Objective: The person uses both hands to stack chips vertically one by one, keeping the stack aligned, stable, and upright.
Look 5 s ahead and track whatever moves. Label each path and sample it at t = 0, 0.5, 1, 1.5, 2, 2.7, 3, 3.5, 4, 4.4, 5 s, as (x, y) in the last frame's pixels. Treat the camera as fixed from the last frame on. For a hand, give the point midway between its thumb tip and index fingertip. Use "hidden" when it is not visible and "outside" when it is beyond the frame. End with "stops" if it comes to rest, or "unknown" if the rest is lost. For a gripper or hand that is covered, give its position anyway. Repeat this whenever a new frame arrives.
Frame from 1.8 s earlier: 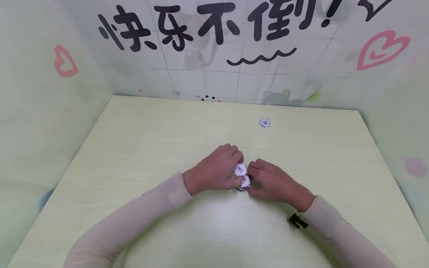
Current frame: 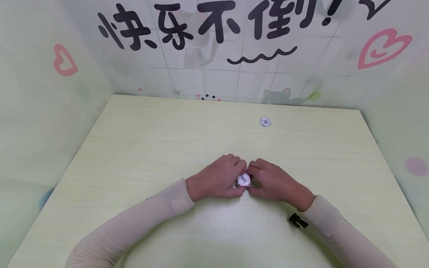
white poker chip marked 10: (265, 122) (265, 122) (265, 122) (265, 122) (265, 122) (265, 123) (263, 124) (264, 128) (266, 138) (266, 145) (264, 157)
right hand: (241, 181) (243, 182) (250, 169) (262, 143) (272, 133) (261, 126) (259, 125) (260, 129) (261, 139) (263, 147) (261, 159)

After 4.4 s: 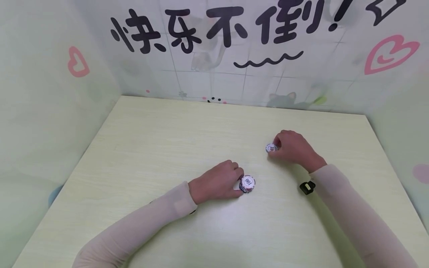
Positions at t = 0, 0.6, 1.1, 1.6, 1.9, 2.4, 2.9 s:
white poker chip marked 10: (271, 148) (269, 160) (265, 167) (257, 174) (253, 178) (250, 181) (249, 181)
right hand: (268, 150) (266, 162) (261, 170) (254, 175) (249, 179) (246, 181) (245, 182)

